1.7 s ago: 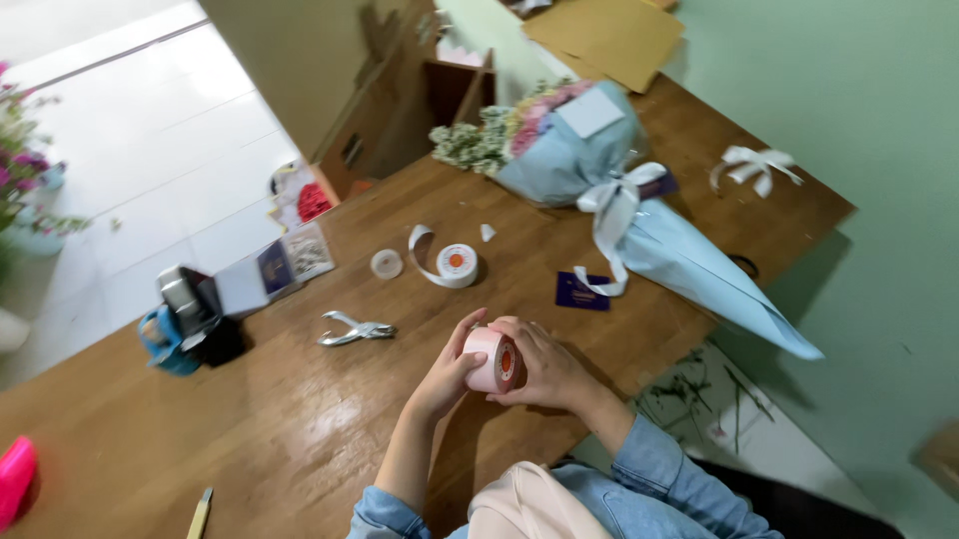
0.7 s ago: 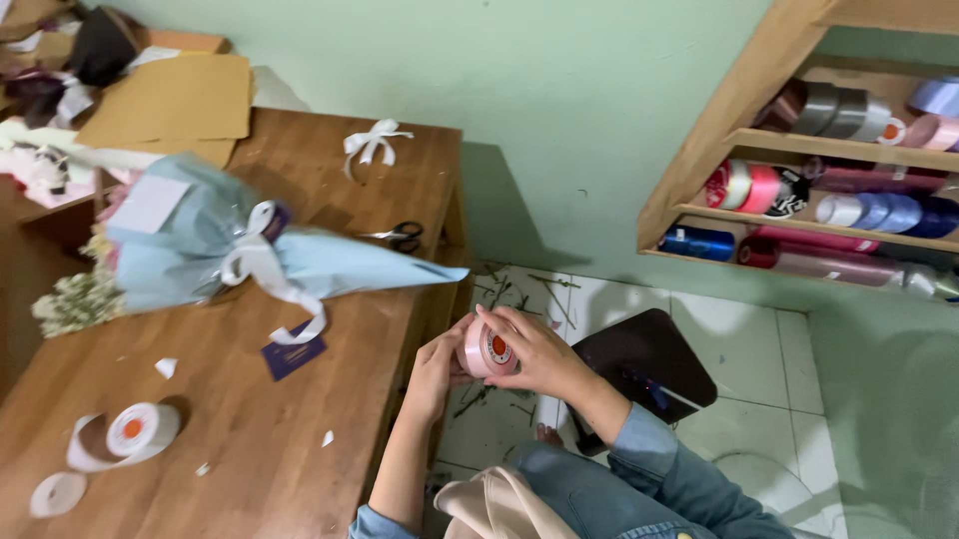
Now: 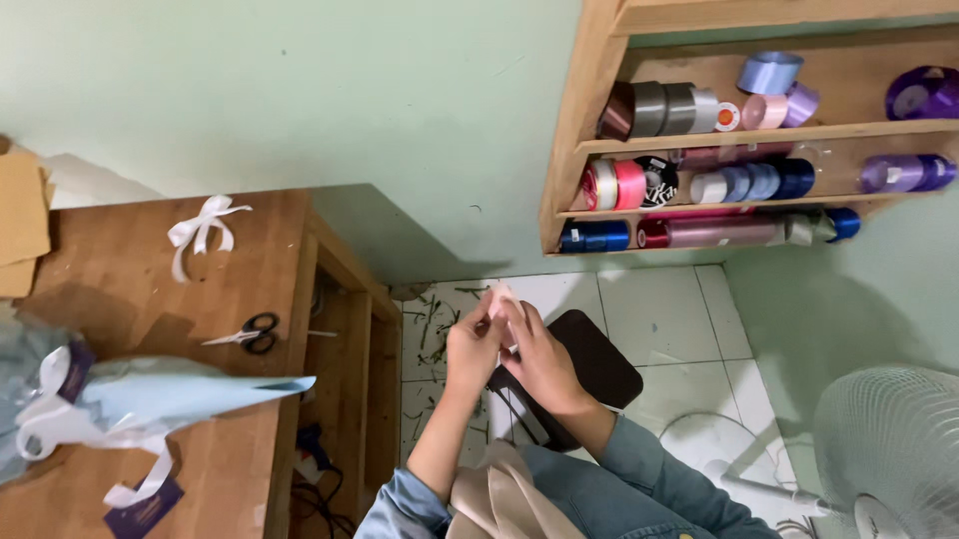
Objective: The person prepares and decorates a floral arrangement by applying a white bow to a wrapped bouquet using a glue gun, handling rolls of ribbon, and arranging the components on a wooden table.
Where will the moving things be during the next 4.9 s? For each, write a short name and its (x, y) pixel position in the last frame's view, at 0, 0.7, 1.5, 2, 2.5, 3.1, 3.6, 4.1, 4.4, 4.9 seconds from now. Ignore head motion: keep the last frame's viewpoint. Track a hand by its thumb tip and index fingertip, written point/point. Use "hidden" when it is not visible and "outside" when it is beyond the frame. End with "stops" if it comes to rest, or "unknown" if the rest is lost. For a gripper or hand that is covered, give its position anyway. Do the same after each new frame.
pink ribbon roll: (502, 307) (603, 263) (846, 90) (827, 87) hidden hidden hidden hidden hidden hidden
white ribbon roll: outside outside outside outside outside outside outside outside outside (270, 423)
left hand: (502, 318)/(491, 298) (603, 270)/(584, 234) (457, 301)/(454, 291) (454, 304)/(453, 300) (272, 452)/(273, 443) outside outside outside outside (223, 457)/(164, 423)
right hand: (503, 353)/(503, 303) (577, 281)/(597, 247) (827, 109)/(855, 66) (806, 117)/(838, 63) (544, 296)/(548, 278) outside outside outside outside (283, 434)/(298, 388)

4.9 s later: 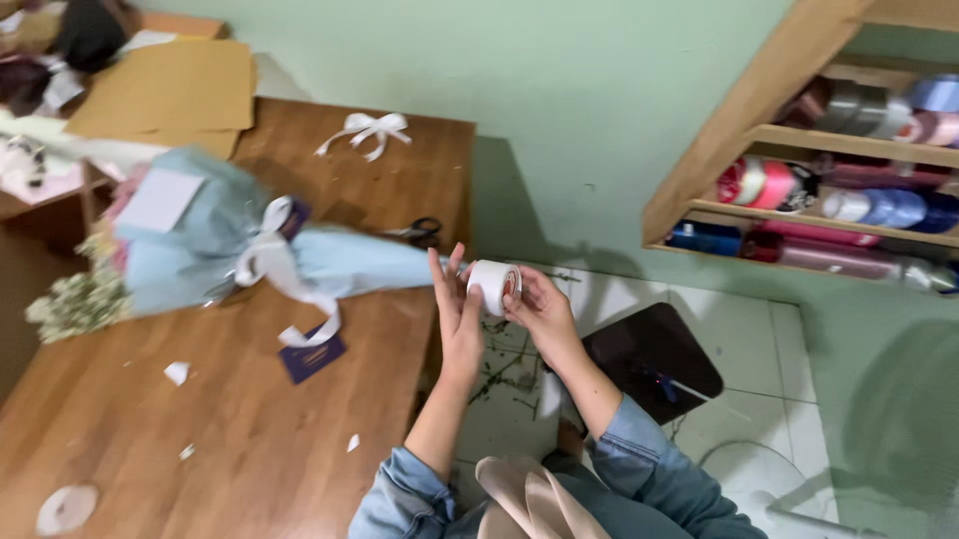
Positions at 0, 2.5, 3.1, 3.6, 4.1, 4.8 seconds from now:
blue glue gun: (656, 380) (656, 380) (662, 380) (710, 334) (694, 356) (675, 348)
right hand: (504, 298)/(515, 266) (664, 445)/(682, 430) (656, 386)/(668, 370) (698, 350)/(698, 346) (688, 369)/(688, 365) (663, 364)/(669, 361)

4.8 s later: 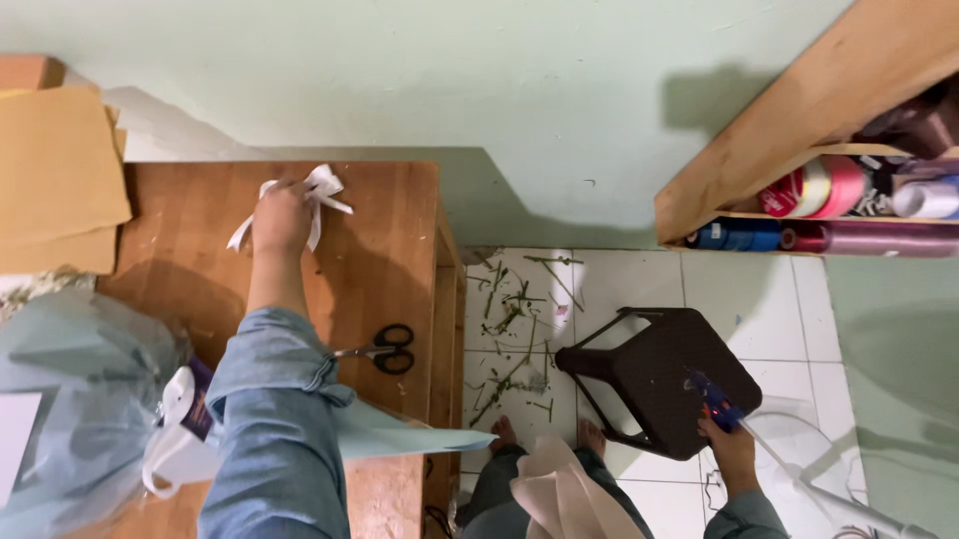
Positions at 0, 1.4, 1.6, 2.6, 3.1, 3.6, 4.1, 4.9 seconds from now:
blue glue gun: (715, 401) (819, 436) (850, 451) (839, 444) (849, 453) (835, 445) (821, 434) (805, 436)
white ribbon bow: (318, 192) (747, 380) (722, 391) (825, 433) (822, 435) (820, 435) (813, 432) (792, 423)
left hand: (305, 199)/(307, 194) (729, 377)/(720, 369) (713, 397)/(710, 395) (802, 439)/(797, 431) (799, 442)/(793, 432) (802, 443)/(795, 431) (798, 437)/(790, 425) (780, 432)/(773, 422)
right hand: (701, 421)/(707, 411) (810, 462)/(810, 449) (837, 478)/(840, 473) (831, 458)/(839, 473) (839, 465)/(851, 489) (828, 460)/(839, 478) (820, 453)/(829, 472) (808, 455)/(823, 461)

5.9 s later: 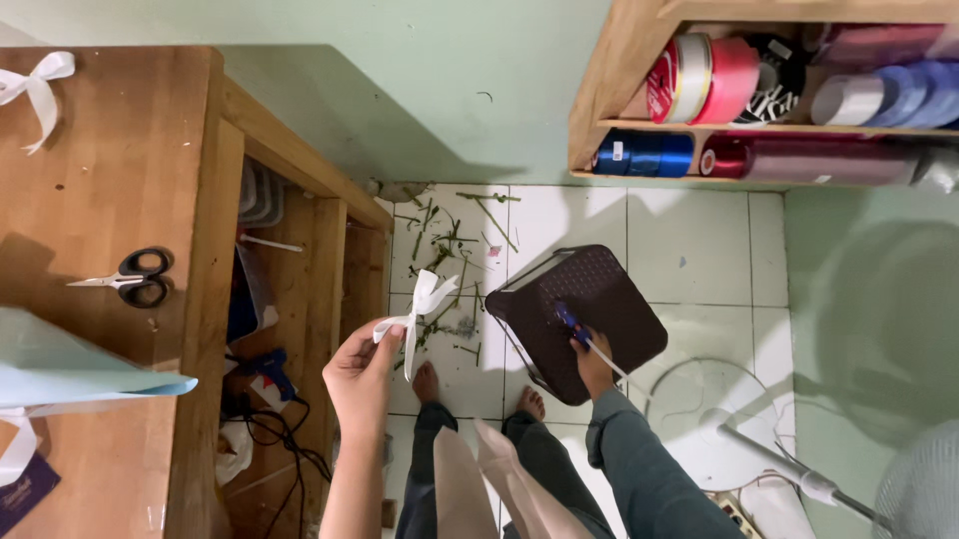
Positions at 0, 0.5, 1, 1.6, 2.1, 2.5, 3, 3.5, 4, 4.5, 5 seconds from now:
blue glue gun: (572, 325) (581, 331) (575, 365) stops
white ribbon bow: (417, 311) (396, 312) (340, 341) outside outside outside outside outside outside outside outside
left hand: (402, 328)/(398, 319) (380, 328)/(375, 316) (315, 356)/(303, 341) outside outside outside outside outside outside outside outside
right hand: (571, 338)/(583, 326) (581, 350)/(615, 341) (556, 409)/(581, 400) outside outside outside outside outside outside outside outside

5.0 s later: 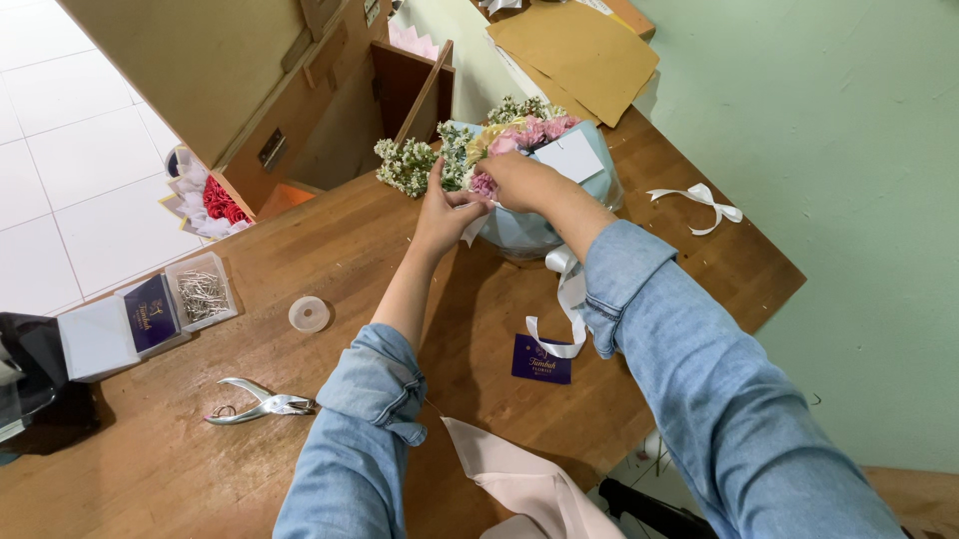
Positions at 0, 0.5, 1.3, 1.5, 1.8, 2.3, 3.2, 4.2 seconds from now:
white ribbon bow: (712, 204) (712, 204) (712, 204) (712, 204) (712, 204) (761, 212) outside outside
left hand: (491, 208)/(440, 163) (476, 205)/(424, 154) (425, 218)/(413, 201) (421, 245)/(407, 232) (416, 242)/(411, 229) (446, 248)/(453, 282) outside outside/(768, 538)
right hand: (500, 194)/(478, 177) (499, 195)/(476, 171) (543, 156)/(561, 96) (716, 158)/(736, 141) (693, 216)/(702, 207) (756, 244)/(777, 224) outside outside

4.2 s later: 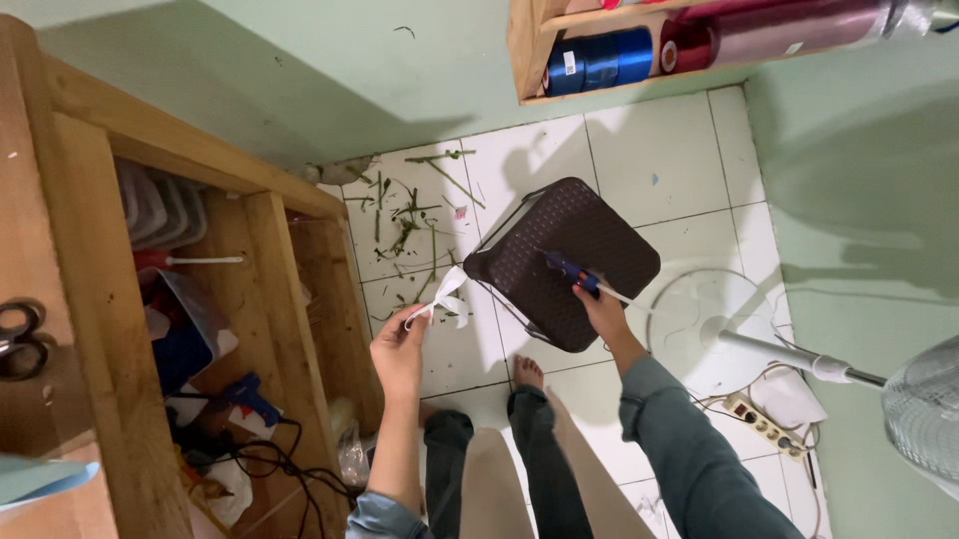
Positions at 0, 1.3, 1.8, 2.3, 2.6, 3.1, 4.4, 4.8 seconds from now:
blue glue gun: (575, 274) (583, 301) (552, 309) (552, 306) (551, 304) (551, 301) (573, 276) (580, 272)
white ribbon bow: (445, 293) (468, 282) (473, 273) (483, 271) (483, 266) (481, 261) (407, 267) (413, 267)
left hand: (427, 315)/(424, 306) (450, 299)/(446, 287) (455, 290)/(451, 279) (464, 291)/(463, 281) (465, 289)/(463, 280) (463, 285)/(462, 275) (394, 294)/(390, 286) (398, 294)/(393, 286)
right hand: (573, 289)/(582, 274) (564, 323)/(572, 315) (530, 317)/(549, 328) (536, 318)/(550, 338) (535, 317)/(551, 336) (536, 316)/(549, 331) (566, 316)/(567, 290) (576, 302)/(579, 273)

